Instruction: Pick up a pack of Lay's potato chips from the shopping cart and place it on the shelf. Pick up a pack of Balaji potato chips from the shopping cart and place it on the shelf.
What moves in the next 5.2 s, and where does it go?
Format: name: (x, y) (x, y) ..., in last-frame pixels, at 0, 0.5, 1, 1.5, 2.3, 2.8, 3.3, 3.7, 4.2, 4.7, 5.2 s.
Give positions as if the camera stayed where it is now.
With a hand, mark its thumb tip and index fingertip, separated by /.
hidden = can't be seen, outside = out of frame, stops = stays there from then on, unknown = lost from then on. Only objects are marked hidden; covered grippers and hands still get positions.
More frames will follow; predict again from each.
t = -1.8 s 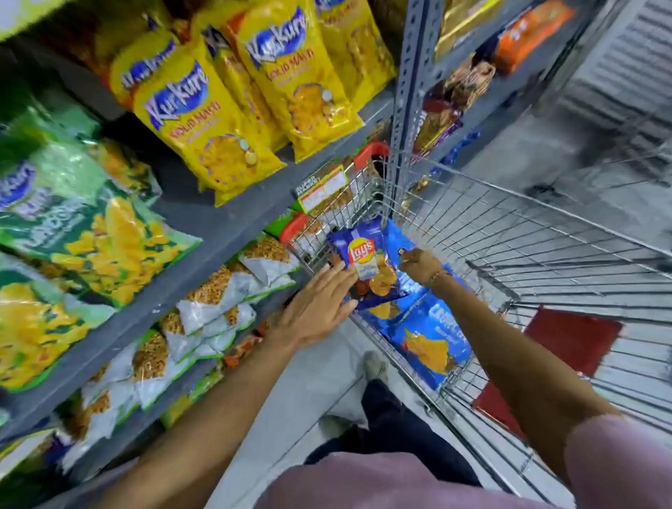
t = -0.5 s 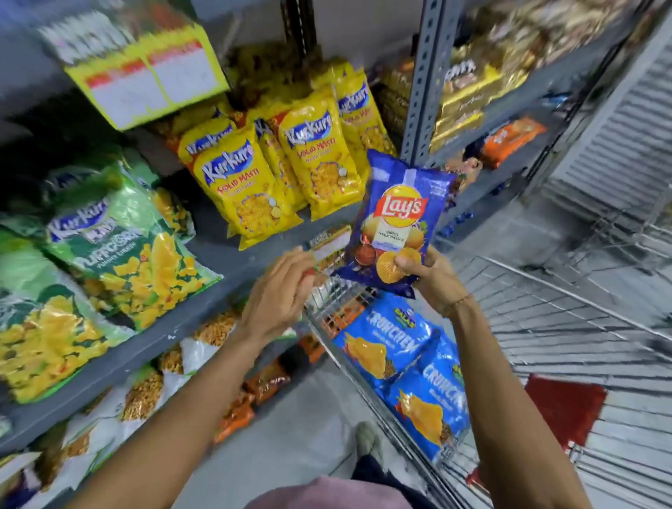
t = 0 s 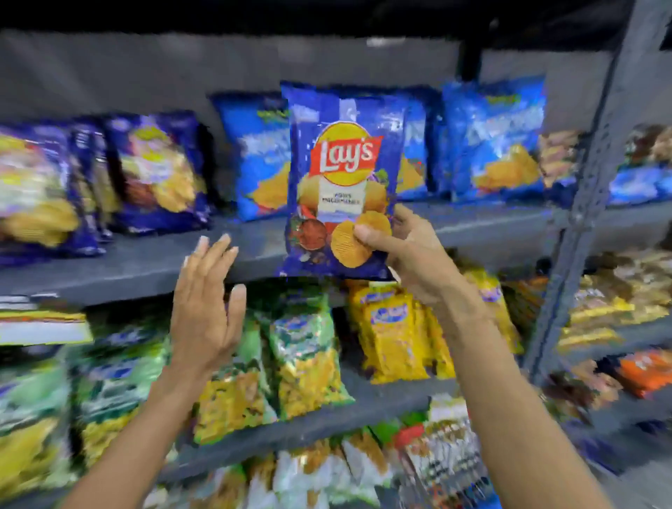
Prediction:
dark blue Lay's chip pack: (341, 184) (196, 160) (180, 175) stops
blue Balaji Crunchem chip pack: hidden hidden hidden hidden outside outside (531, 456) (554, 332) (393, 163) (304, 146) (313, 155)
left hand: (238, 281)/(233, 248) (127, 275)/(125, 255) (125, 275)/(119, 264) (231, 270)/(238, 262) outside/(459, 495) outside (504, 437)/(485, 430) (519, 331)/(497, 328) (358, 165)/(342, 175) (279, 139)/(268, 152) (288, 171)/(261, 161)
right hand: (357, 237)/(355, 209) (201, 188)/(221, 175) (197, 204)/(214, 191) (303, 252)/(298, 256) outside outside (544, 487)/(555, 491) (594, 355)/(605, 346) (440, 172)/(444, 169) (327, 130)/(348, 138) (345, 150)/(366, 145)

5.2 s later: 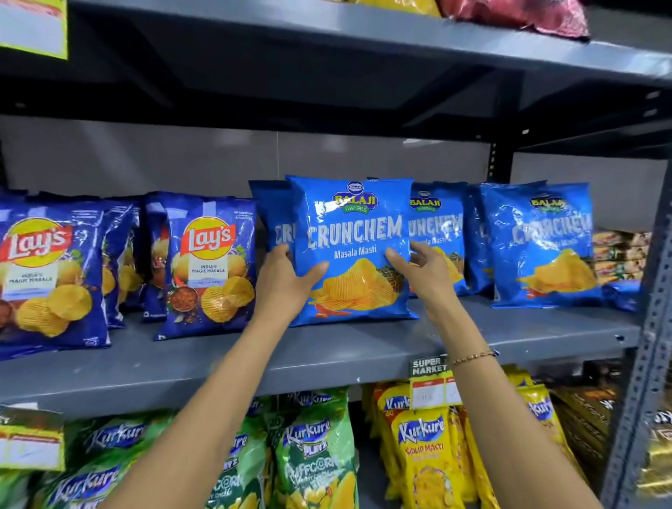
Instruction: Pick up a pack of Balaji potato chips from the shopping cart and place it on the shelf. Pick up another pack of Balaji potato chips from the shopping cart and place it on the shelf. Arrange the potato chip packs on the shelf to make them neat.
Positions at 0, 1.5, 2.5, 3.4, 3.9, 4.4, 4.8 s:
blue Balaji Crunchem chip pack: hidden outside outside (507, 240) (487, 242) (480, 250) (479, 253)
left hand: (325, 266)/(296, 251) outside outside (477, 243)/(477, 243) (461, 232)/(436, 231) (464, 250)/(422, 243) (441, 267)/(433, 265)
right hand: (388, 249)/(408, 242) outside outside (565, 263)/(560, 252) (531, 253)/(540, 249) (523, 262)/(534, 253) (533, 263)/(539, 252)

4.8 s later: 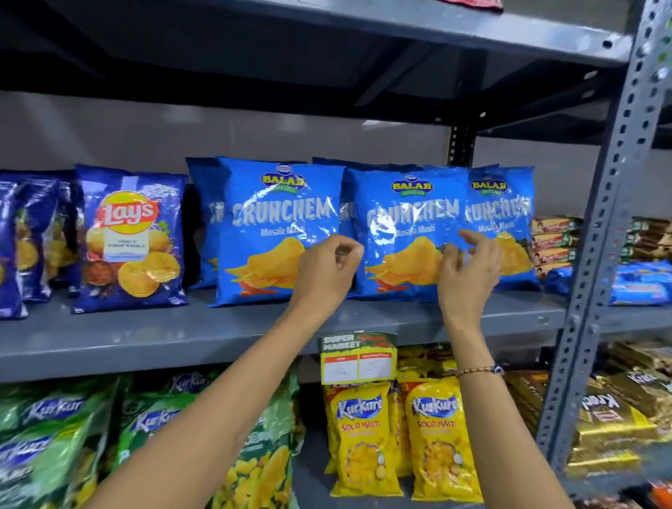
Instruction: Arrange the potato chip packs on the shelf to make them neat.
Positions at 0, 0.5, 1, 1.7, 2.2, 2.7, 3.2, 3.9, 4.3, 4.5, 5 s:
dark blue Lay's chip pack: (130, 239) (129, 237) (120, 232) (88, 232) stops
blue Balaji Crunchem chip pack: (278, 231) (278, 231) (278, 231) (278, 231) (282, 228) (247, 221) (248, 222) (241, 225) stops
blue Balaji Crunchem chip pack: (408, 233) (408, 233) (408, 233) (408, 233) (408, 233) (408, 233) (408, 233) (408, 233) (409, 233) (394, 226) (380, 224)
left hand: (357, 245)/(354, 244) (129, 258)/(85, 227) (95, 300)/(51, 302) (117, 268)/(93, 257) (254, 291)/(243, 264) (214, 293)/(200, 273) (214, 294)/(195, 274) (357, 265)/(347, 260) (397, 285)/(365, 271) (382, 289)/(349, 269) (367, 287)/(330, 263)
right hand: (452, 243)/(462, 233) (153, 275)/(182, 248) (119, 302)/(165, 273) (177, 267)/(207, 251) (287, 289)/(331, 267) (265, 290)/(305, 262) (262, 292)/(302, 261) (447, 266)/(477, 252) (441, 280)/(464, 270) (430, 283)/(450, 268) (410, 282)/(426, 264)

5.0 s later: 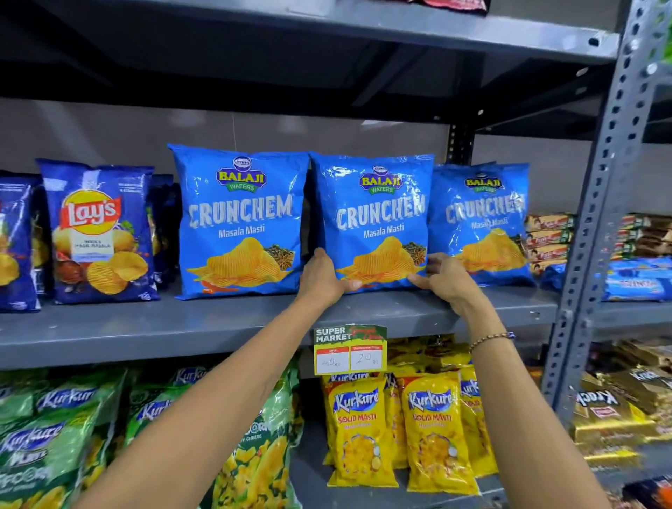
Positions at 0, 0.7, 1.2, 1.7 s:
left hand: (362, 282)/(327, 259) (308, 263)/(309, 251) (214, 275)/(158, 251) (219, 284)/(179, 272)
right hand: (404, 277)/(421, 260) (321, 320)/(321, 313) (280, 293)/(302, 279) (282, 285)/(303, 267)

